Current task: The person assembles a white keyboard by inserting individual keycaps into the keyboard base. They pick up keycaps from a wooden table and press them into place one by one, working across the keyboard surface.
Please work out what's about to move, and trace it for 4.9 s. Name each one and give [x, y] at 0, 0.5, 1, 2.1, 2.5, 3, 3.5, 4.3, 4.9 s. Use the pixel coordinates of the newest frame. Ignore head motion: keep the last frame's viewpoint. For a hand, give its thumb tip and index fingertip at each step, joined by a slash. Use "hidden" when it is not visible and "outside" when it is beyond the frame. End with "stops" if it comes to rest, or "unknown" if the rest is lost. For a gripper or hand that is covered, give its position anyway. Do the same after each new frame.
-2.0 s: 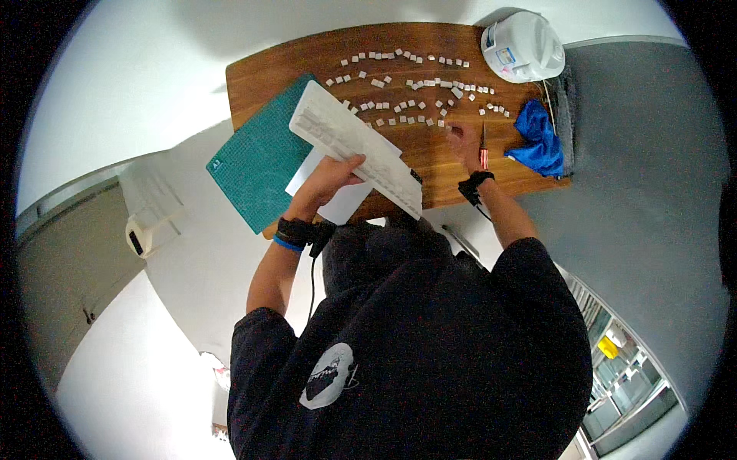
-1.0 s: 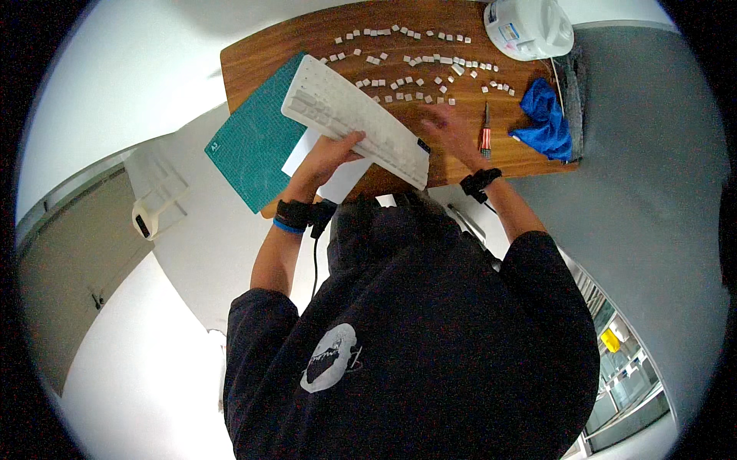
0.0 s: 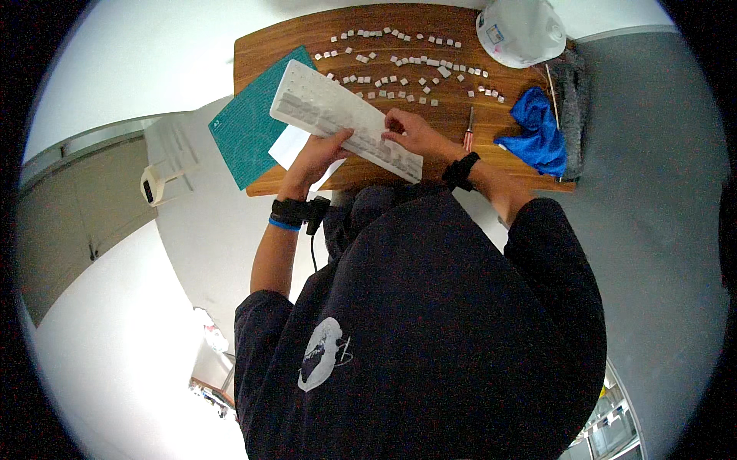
white keyboard frame: [346, 118] [345, 119] [345, 118] [362, 110] stops
small white keycap: [386, 132] [446, 110] stops
small white keycap: hidden hidden hidden [397, 130] [421, 125] [456, 116] [454, 107] [460, 110] [460, 110]
left hand: [351, 131]/[345, 120] [348, 129]/[342, 120] [350, 129]/[343, 116] [370, 121]/[364, 110] stops
right hand: [386, 136]/[390, 126] [444, 111]/[450, 107] [441, 104]/[448, 100] [399, 142]/[400, 129] [421, 128]/[425, 122] [457, 115]/[462, 112] [462, 113]/[466, 107] [421, 160]/[405, 145] [425, 161]/[419, 151]

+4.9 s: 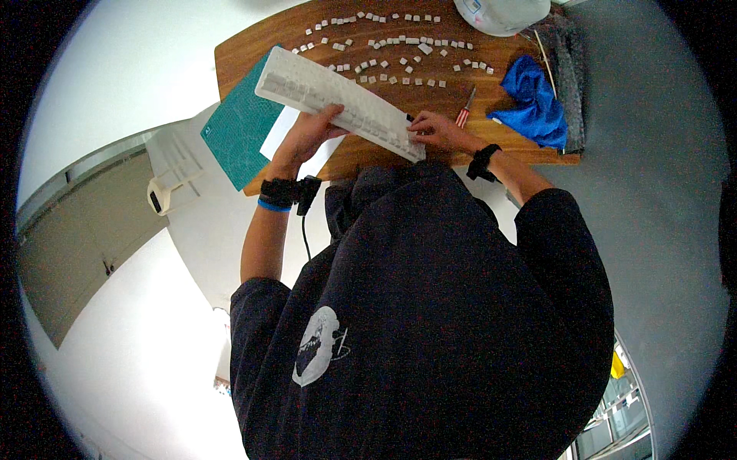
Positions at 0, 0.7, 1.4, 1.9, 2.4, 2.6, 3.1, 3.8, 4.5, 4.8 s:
white keyboard frame: [341, 101] [339, 105] [332, 103] [330, 108] [328, 109] [332, 110] [336, 112] [331, 100] [265, 89] [275, 87]
left hand: [342, 107]/[338, 96] [341, 109]/[337, 99] [327, 115]/[327, 105] [299, 121]/[307, 111] [297, 123]/[303, 110] [296, 120]/[303, 108] [294, 118]/[301, 105] [313, 127]/[296, 115] [268, 121]/[253, 104] [231, 115]/[223, 103]
right hand: [415, 141]/[409, 131] [408, 140]/[410, 135] [418, 122]/[420, 111] [410, 128]/[414, 111] [392, 128]/[388, 99] [393, 129]/[389, 108] [402, 126]/[389, 114] [375, 109]/[370, 100] [340, 56]/[327, 69] [371, 81]/[372, 69]

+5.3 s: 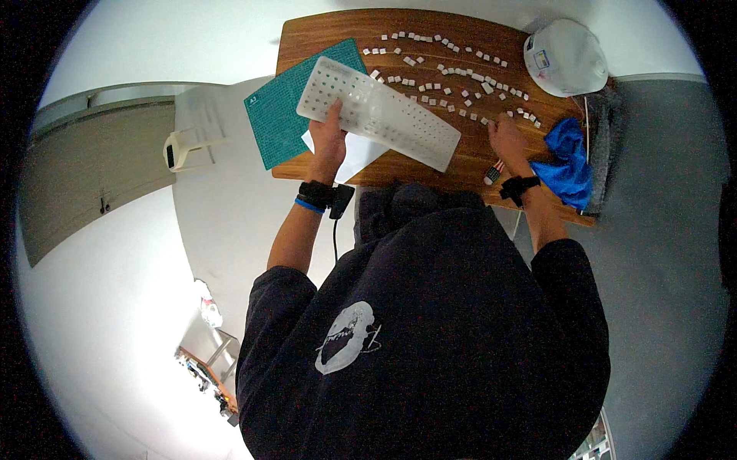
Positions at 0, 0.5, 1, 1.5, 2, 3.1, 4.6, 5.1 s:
white keyboard frame: [379, 112] [389, 123] [383, 125] [394, 127] [395, 130] [389, 125] [377, 135] [372, 136]
red-handled screwdriver: [500, 164] [501, 160] [375, 117] hidden hidden [451, 128] [481, 149] [481, 149]
left hand: [337, 101]/[331, 93] [342, 114]/[339, 106] [346, 119]/[344, 109] [356, 119]/[354, 111] [362, 122]/[360, 114] [354, 118]/[357, 113] [408, 149]/[414, 140] [409, 146]/[413, 140]
right hand: [484, 127]/[493, 124] [502, 154]/[510, 152] [393, 127]/[385, 114] [378, 126]/[369, 115] [372, 126]/[368, 114] [465, 138]/[469, 135] [475, 117]/[478, 107] [422, 136]/[413, 128]

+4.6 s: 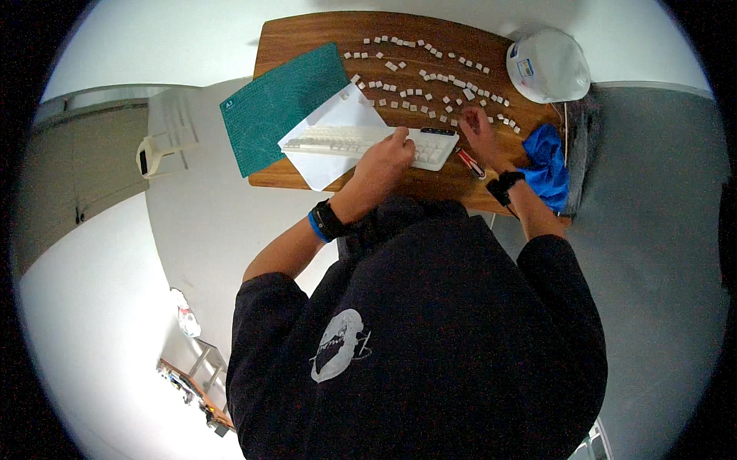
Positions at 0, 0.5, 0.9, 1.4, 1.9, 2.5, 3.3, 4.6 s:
white keyboard frame: [368, 144] [362, 144] [360, 146] [361, 144] [361, 146] [363, 141] [355, 138] [299, 129]
left hand: [399, 158]/[405, 149] [398, 154]/[401, 148] [398, 159]/[399, 153] [394, 158]/[399, 152] [395, 159]/[407, 149] [397, 151]/[408, 122] [356, 151]/[367, 152] [377, 159]/[380, 133]
right hand: [459, 124]/[462, 114] [411, 144]/[402, 136] [404, 147]/[404, 141] [476, 131]/[481, 127] [483, 137]/[488, 126] [439, 131]/[439, 134] [410, 115]/[406, 111] [401, 102]/[393, 89]

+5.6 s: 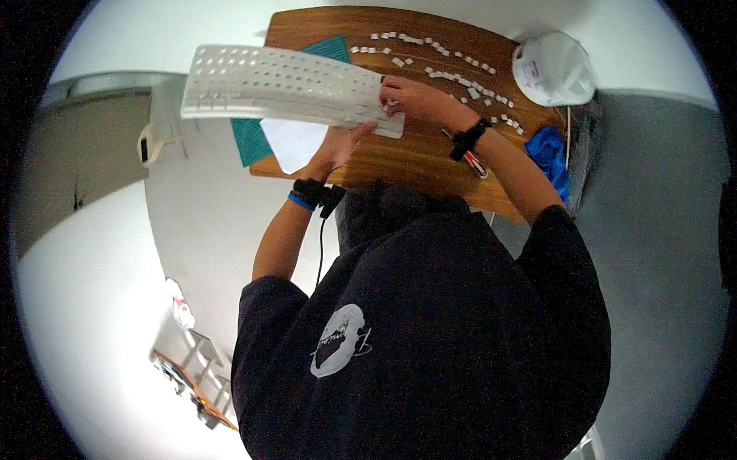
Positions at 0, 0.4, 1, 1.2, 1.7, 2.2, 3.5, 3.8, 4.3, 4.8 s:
white keyboard frame: [297, 89] [305, 91] [316, 87] [311, 87] [303, 83] [298, 77] [304, 91] [304, 91] [298, 87] [288, 93]
left hand: [372, 126]/[373, 115] [364, 130]/[368, 129] [376, 129]/[378, 113] [376, 130]/[374, 112] [376, 128]/[374, 110] [375, 127]/[374, 112] [364, 122]/[361, 102] [363, 120]/[362, 102] [368, 119]/[366, 101] [373, 118]/[374, 106]
right hand: [390, 107]/[380, 100] [389, 120]/[388, 109] [397, 129]/[396, 116] [396, 125]/[398, 111] [395, 122]/[391, 100] [395, 125]/[389, 104] [500, 137]/[503, 136] [498, 132]/[502, 129] [405, 112]/[409, 95] [391, 101]/[402, 90]

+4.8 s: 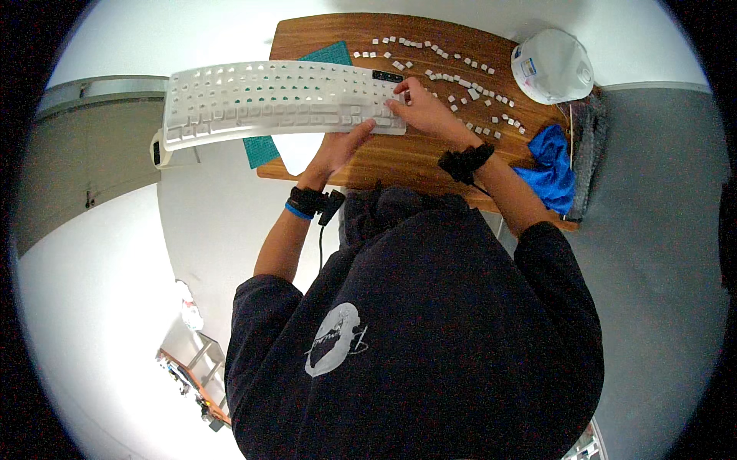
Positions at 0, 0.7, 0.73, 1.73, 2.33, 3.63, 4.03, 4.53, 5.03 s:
white keyboard frame: [286, 99] [291, 81] [297, 74] [303, 92] [309, 92] [295, 71] [300, 67] [294, 77] [296, 86]
left hand: [370, 121]/[371, 109] [379, 132]/[381, 118] [380, 131]/[382, 117] [372, 118]/[371, 107] [372, 123]/[373, 110] [390, 126]/[385, 109] [395, 128]/[391, 112] [378, 115]/[378, 108] [370, 118]/[371, 109]
right hand: [388, 104]/[400, 93] [391, 118]/[400, 107] [391, 119]/[401, 107] [431, 111]/[432, 103] [508, 139]/[511, 138] [406, 105]/[407, 113] [405, 109]/[408, 112] [417, 107]/[414, 108] [504, 127]/[502, 130]

